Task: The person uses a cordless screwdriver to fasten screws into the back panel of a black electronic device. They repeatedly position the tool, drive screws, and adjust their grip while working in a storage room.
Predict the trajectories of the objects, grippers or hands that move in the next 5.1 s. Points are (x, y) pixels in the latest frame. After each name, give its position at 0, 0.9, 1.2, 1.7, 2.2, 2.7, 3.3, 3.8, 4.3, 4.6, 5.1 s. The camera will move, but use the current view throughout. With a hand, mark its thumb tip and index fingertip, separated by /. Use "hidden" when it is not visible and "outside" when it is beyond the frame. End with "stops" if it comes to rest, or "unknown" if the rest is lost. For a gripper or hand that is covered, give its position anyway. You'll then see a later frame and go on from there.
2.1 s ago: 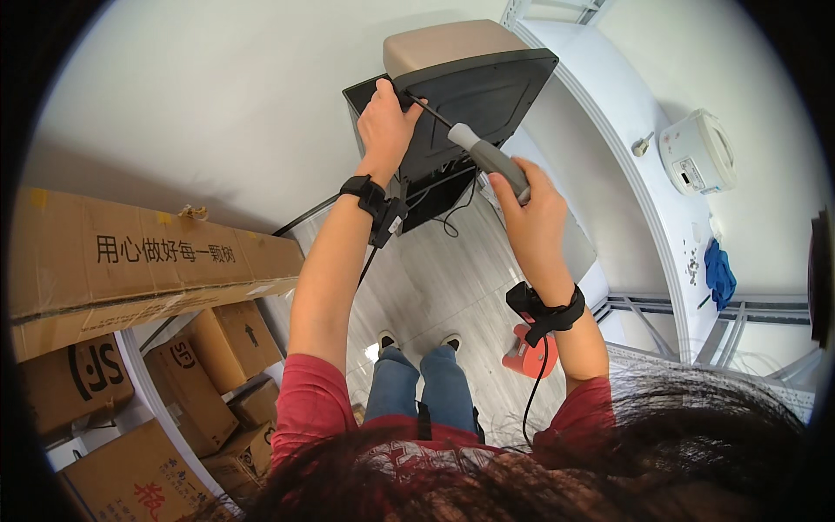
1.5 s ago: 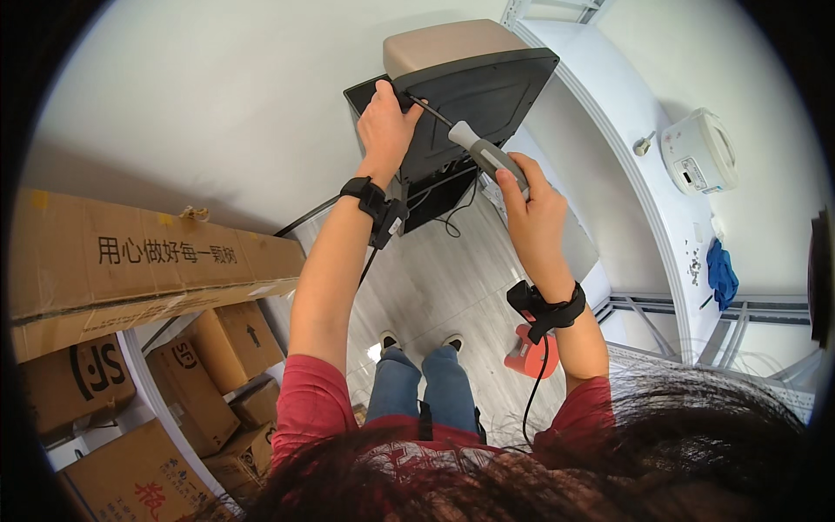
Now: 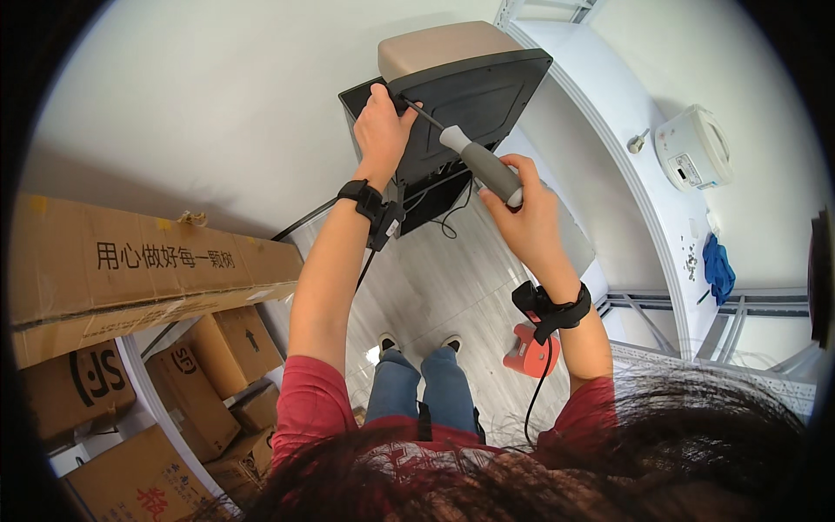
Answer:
gray-handled screwdriver: (467, 150) (467, 150) (466, 152) (468, 153) (495, 170) (488, 173) (550, 151) (567, 153) (571, 161) stops
left hand: (418, 105)/(385, 102) (419, 104)/(384, 102) (419, 105)/(384, 102) (419, 105)/(385, 103) (409, 117)/(379, 97) (415, 144)/(414, 144) (442, 128)/(451, 125) (461, 126)/(472, 125) (469, 127)/(477, 128) (463, 125)/(474, 126) (468, 131)/(476, 133)
right hand: (479, 185)/(498, 163) (481, 194)/(491, 158) (484, 188)/(496, 163) (501, 171)/(503, 193) (528, 195)/(526, 190) (518, 194)/(516, 187) (581, 167)/(577, 153) (596, 168)/(592, 153) (598, 181)/(596, 164) stops

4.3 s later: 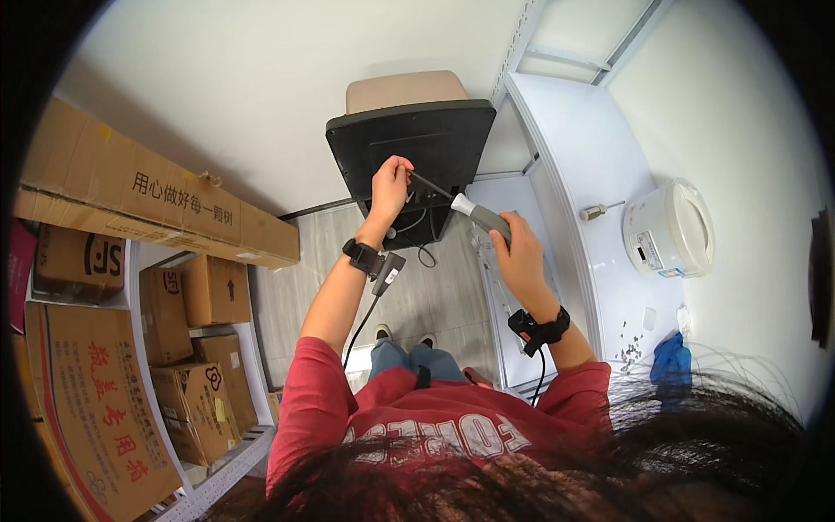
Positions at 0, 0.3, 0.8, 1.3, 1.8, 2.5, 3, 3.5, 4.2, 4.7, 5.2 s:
gray-handled screwdriver: (470, 209) (463, 210) (466, 213) (464, 208) (452, 181) (448, 172) (437, 156) (433, 157) (441, 161) (428, 165) (436, 161)
left hand: (401, 165)/(409, 168) (397, 163)/(406, 166) (401, 168)/(408, 172) (416, 150)/(411, 141) (407, 125)/(401, 96) (412, 123)/(403, 111) (417, 120)/(404, 111) stops
right hand: (493, 232)/(500, 216) (489, 231)/(495, 219) (488, 233)/(495, 219) (470, 235)/(482, 216) (454, 205)/(468, 189) (449, 198)/(469, 179) (441, 185)/(457, 164) (437, 187)/(453, 171) (443, 185)/(463, 173) (427, 194)/(449, 180) (433, 190)/(458, 176)

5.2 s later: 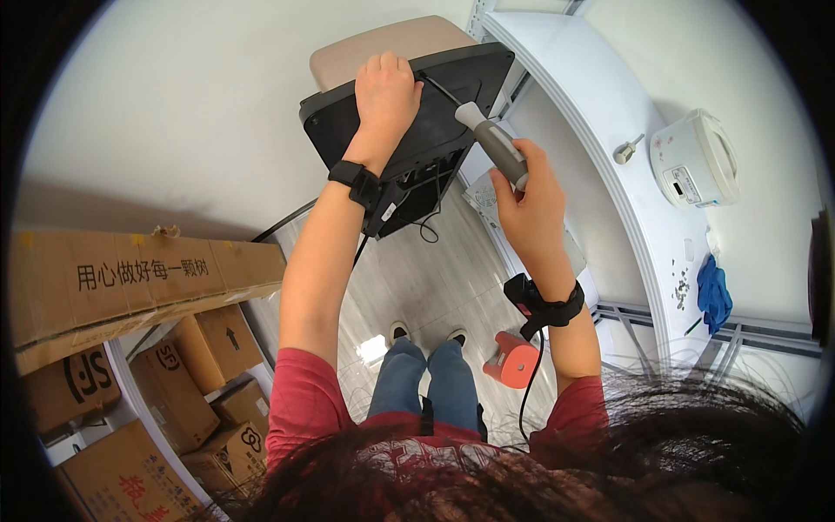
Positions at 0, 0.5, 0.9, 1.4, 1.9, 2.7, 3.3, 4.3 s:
right hand: (486, 167)/(515, 143) (476, 168)/(492, 138) (484, 168)/(511, 147) (502, 161)/(521, 148) (510, 167)/(513, 138) (501, 159)/(523, 136) (493, 167)/(527, 147) (507, 166)/(527, 159)

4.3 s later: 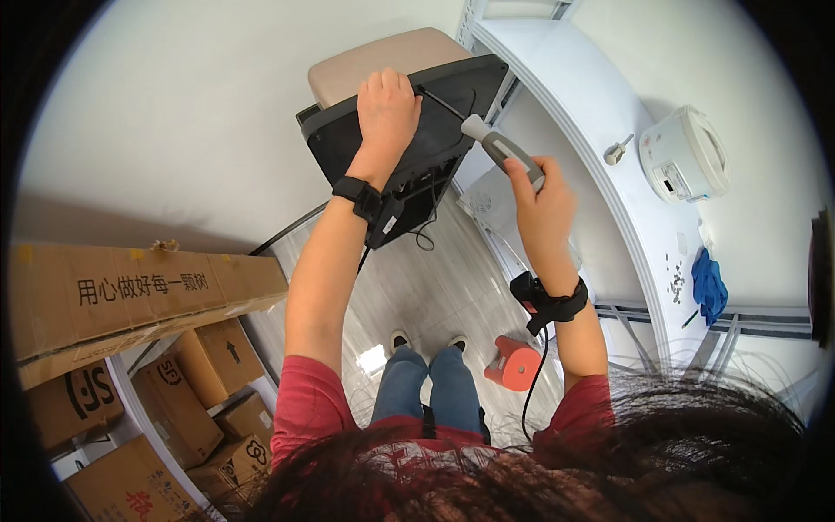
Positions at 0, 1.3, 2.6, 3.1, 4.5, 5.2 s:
right hand: (502, 172)/(521, 165) (501, 168)/(526, 139) (487, 164)/(515, 145) (500, 191)/(504, 160) (495, 183)/(518, 155) (497, 157)/(527, 142)

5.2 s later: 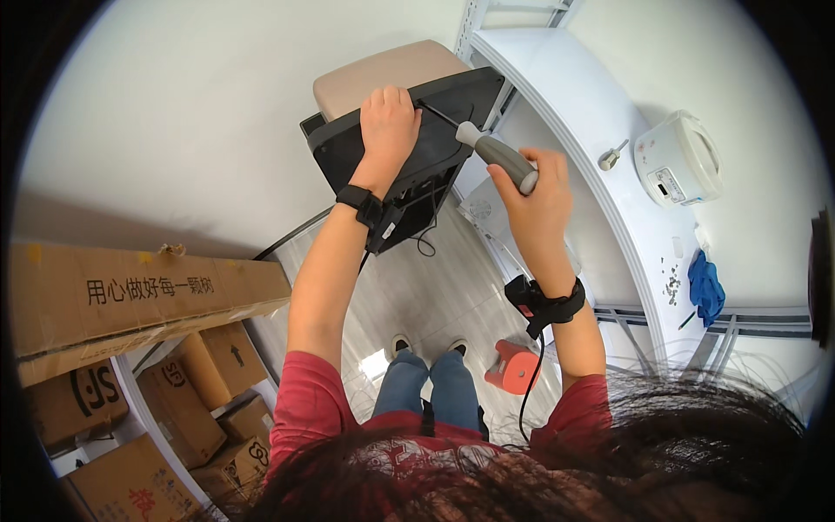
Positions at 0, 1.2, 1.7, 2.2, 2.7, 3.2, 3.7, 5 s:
gray-handled screwdriver: (480, 144) (470, 152) (482, 150) (483, 146) (464, 156) (469, 152) (469, 158) (482, 150)
right hand: (490, 167)/(519, 151) (474, 184)/(507, 169) (495, 171)/(522, 170) (493, 178)/(515, 154) (466, 198)/(489, 170) (473, 186)/(492, 162) (478, 194)/(496, 170) (498, 182)/(513, 166)

